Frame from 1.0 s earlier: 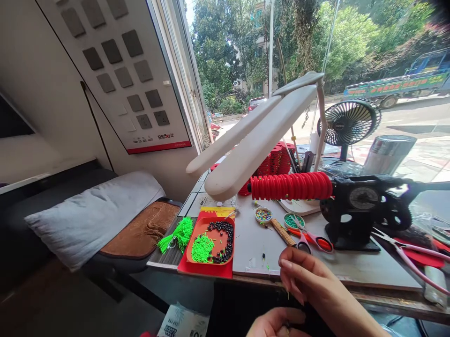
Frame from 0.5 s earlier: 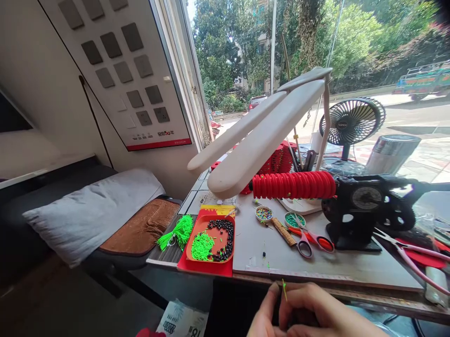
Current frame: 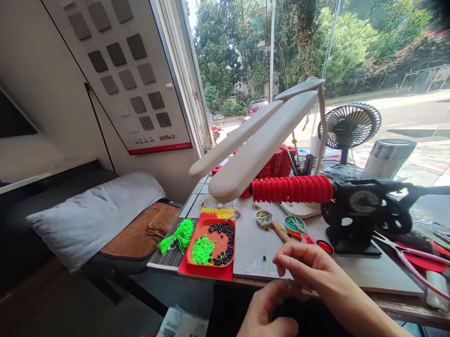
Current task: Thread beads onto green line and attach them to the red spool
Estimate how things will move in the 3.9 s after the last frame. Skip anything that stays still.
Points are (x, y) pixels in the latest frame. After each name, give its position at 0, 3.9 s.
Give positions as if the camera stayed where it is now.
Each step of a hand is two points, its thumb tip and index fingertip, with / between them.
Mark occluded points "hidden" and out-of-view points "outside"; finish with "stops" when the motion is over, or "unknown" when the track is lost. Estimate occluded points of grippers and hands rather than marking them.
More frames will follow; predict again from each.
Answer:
right hand: (277, 253)/(279, 270) (275, 238)/(278, 251)

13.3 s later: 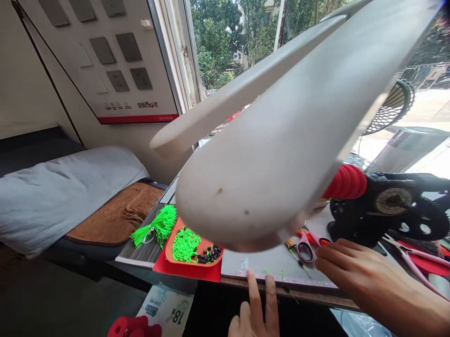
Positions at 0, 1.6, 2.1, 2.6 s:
right hand: (327, 261)/(324, 274) (325, 277)/(316, 286) (332, 291)/(316, 295) unknown

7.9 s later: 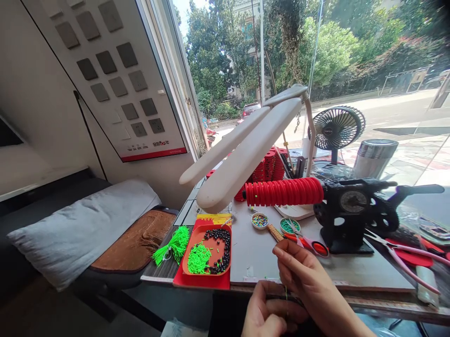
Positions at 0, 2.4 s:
right hand: (274, 247)/(277, 257) (269, 215)/(269, 218)

